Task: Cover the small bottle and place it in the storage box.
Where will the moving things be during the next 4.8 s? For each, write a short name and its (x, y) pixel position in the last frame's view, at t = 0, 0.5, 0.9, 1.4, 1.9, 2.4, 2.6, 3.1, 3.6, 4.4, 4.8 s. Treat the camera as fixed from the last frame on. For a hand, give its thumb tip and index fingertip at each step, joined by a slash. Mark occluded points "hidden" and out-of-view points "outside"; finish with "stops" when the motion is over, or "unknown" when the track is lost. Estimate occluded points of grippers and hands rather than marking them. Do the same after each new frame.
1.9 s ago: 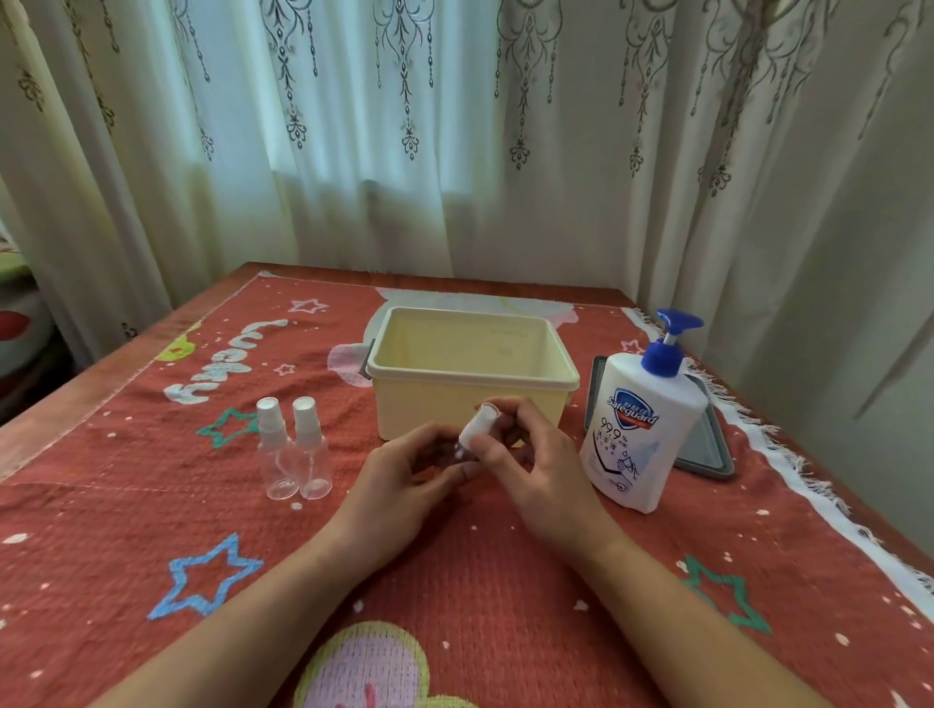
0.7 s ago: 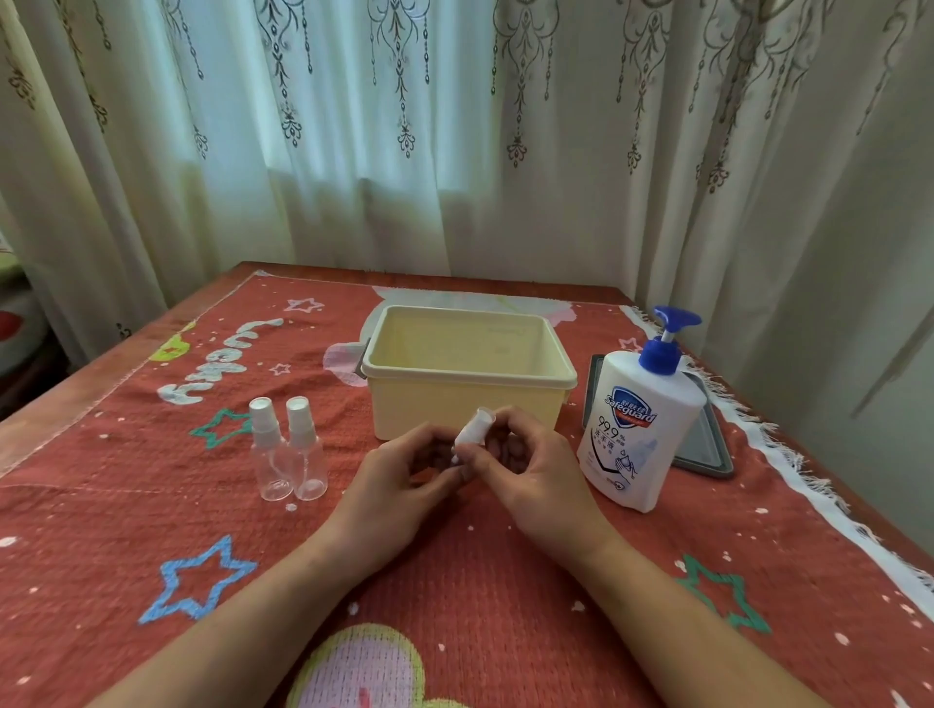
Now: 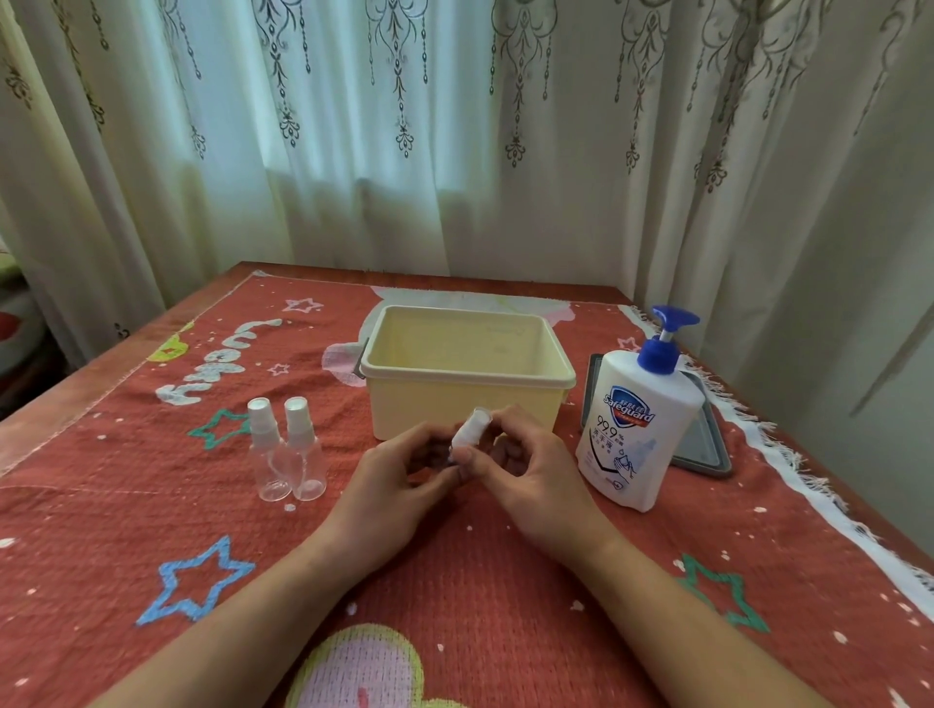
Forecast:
small clear spray bottle: (451, 453) (451, 454) (454, 455) (454, 457) (456, 457) (464, 459) (468, 458) (486, 440) (429, 306) (398, 340) (399, 339)
left hand: (470, 466)/(472, 443) (473, 468)/(473, 445) (473, 472)/(470, 449) (470, 474)/(472, 449) (471, 473)/(476, 446) (471, 475)/(485, 449) (470, 474)/(485, 450) (460, 442)/(458, 411) (396, 427)/(402, 419) (407, 433)/(413, 431) (409, 436)/(413, 433)
right hand: (455, 452)/(463, 444) (459, 449)/(465, 441) (467, 438)/(466, 439) (465, 443)/(461, 431) (465, 447)/(468, 438) (472, 446)/(479, 445) (471, 445)/(481, 453) (495, 421)/(494, 431) (425, 270)/(441, 294) (397, 333)/(410, 346) (366, 305)/(367, 314)

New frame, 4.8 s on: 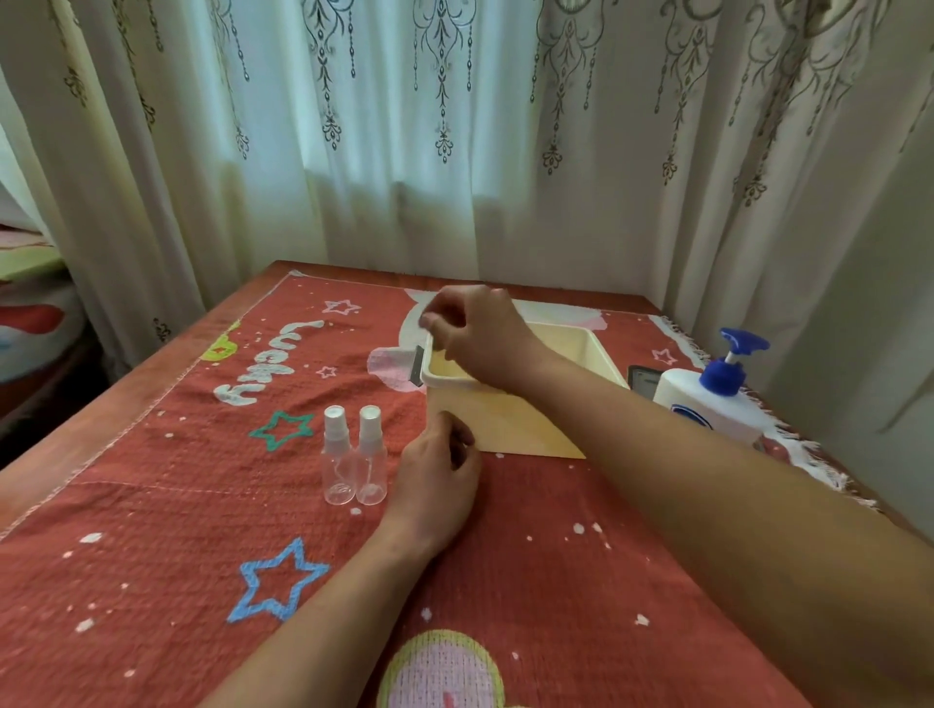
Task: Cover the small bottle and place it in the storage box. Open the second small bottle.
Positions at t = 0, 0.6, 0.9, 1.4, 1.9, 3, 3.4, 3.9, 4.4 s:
small clear spray bottle: (371, 469) (392, 417) (497, 425) (494, 456) stops
white spray cap with tube: (371, 426) (412, 375) (542, 400) (543, 454) (555, 451) (544, 457) (544, 455) (547, 456) (554, 457)
left hand: (468, 446)/(473, 443) (481, 450)/(479, 459) (503, 448)/(479, 430) (520, 478)/(518, 439) stops
right hand: (430, 316)/(429, 325) (416, 351)/(427, 357) (557, 391)/(549, 400) (542, 438)/(538, 457) (540, 445)/(535, 439) (544, 442)/(537, 466) (544, 439)/(534, 448) (542, 440)/(535, 444) (547, 434)/(535, 448)

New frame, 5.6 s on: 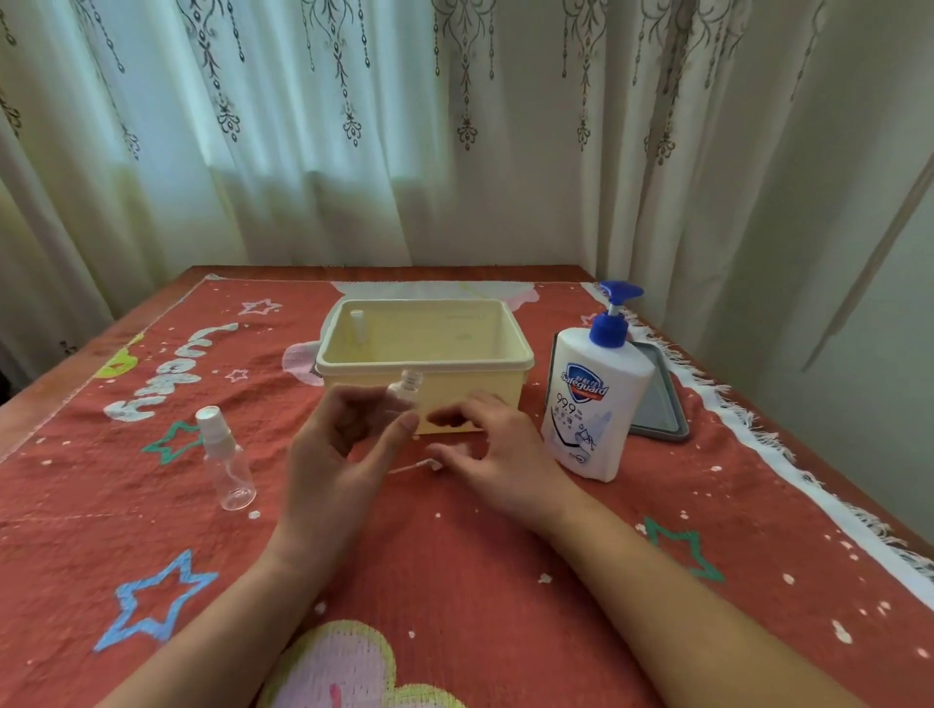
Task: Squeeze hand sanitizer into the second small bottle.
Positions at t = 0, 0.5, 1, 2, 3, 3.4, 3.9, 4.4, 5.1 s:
small clear spray bottle: (391, 404) (542, 357) (582, 342) stops
white spray cap with tube: (436, 463) (456, 451) stops
left hand: (414, 426)/(394, 401) (567, 358)/(554, 347) (611, 337)/(592, 328) (607, 337)/(585, 335) stops
right hand: (431, 444)/(430, 420) (650, 238)/(626, 240) (608, 272)/(592, 303) (603, 287)/(585, 295) (604, 270)/(589, 292) (600, 271)/(587, 290) (604, 270)/(586, 293) (618, 266)/(594, 290) (601, 285)/(586, 295)

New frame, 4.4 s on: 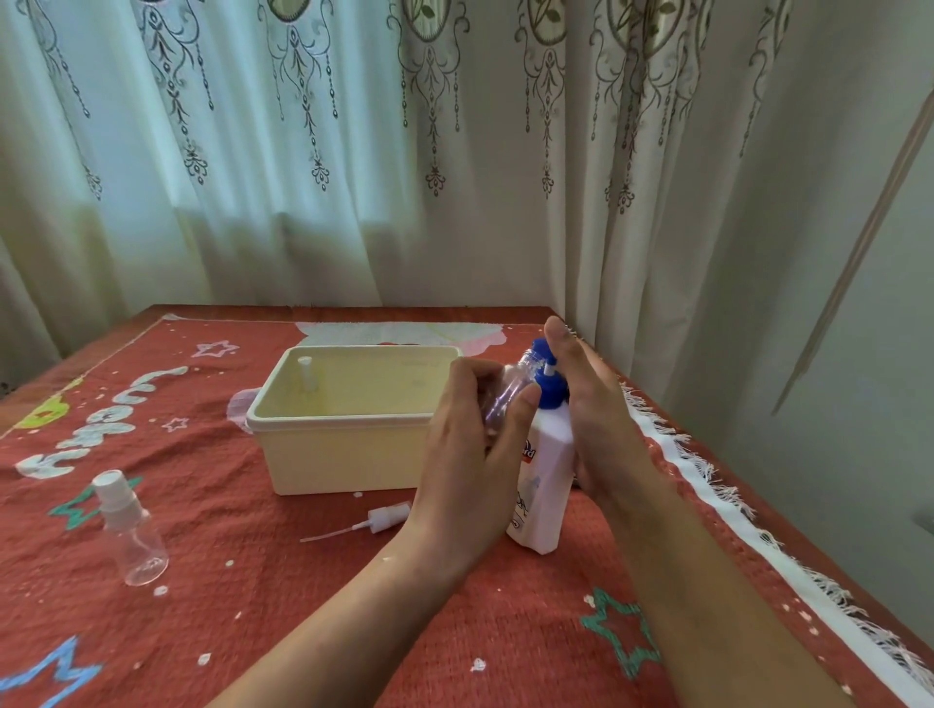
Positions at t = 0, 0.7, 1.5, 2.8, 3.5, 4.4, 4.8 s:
right hand: (551, 322)/(531, 344) (539, 339)/(525, 349) (536, 336)/(521, 349) (545, 319)/(521, 347) (536, 337)/(527, 348) stops

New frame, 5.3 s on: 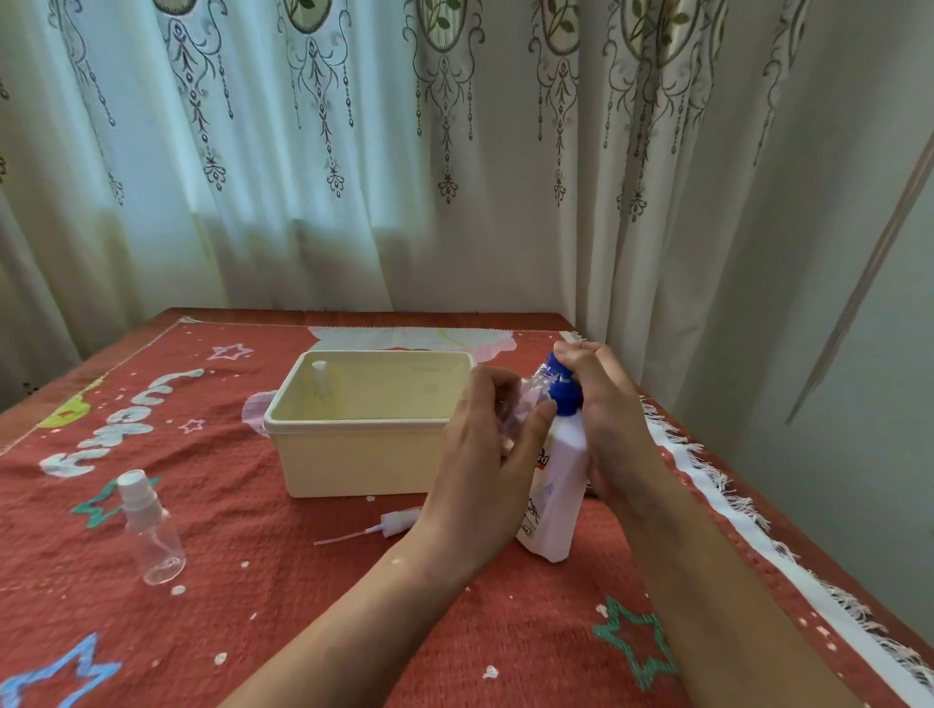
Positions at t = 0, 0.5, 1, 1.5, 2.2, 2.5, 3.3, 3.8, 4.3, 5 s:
right hand: (551, 345)/(548, 351) (555, 346)/(547, 353) (551, 344)/(544, 351) (551, 336)/(543, 353) (553, 342)/(545, 354) (557, 322)/(541, 351) (554, 330)/(543, 350) (553, 327)/(538, 355) (556, 333)/(536, 355) (554, 343)/(540, 359)

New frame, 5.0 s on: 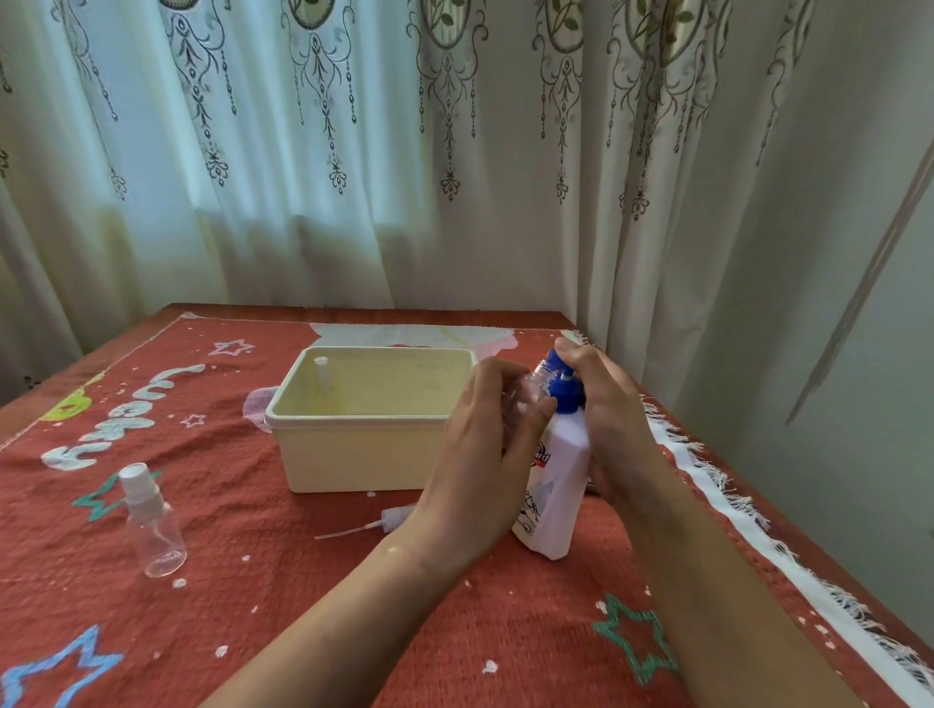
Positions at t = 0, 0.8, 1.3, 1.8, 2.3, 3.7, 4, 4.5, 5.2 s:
small clear spray bottle: (527, 394) (528, 396) (529, 396) (527, 397) (527, 398) (513, 414) (505, 420) (499, 424) (497, 429)
white sanitizer bottle with blue pump: (556, 472) (557, 472) (556, 470) (557, 471) (557, 471) (548, 494) (547, 498) stops
left hand: (551, 397)/(539, 380) (550, 399)/(541, 381) (552, 399)/(545, 383) (553, 400)/(542, 385) (551, 402)/(541, 384) (545, 419)/(532, 396) (544, 422)/(524, 390) (537, 423)/(518, 386) (532, 426)/(515, 386)
right hand: (556, 341)/(543, 356) (555, 340)/(544, 359) (555, 338)/(541, 355) (554, 337)/(542, 355) (554, 341)/(546, 354) (544, 350)/(531, 364) (553, 341)/(522, 367) (544, 342)/(528, 366) (538, 350)/(531, 362)

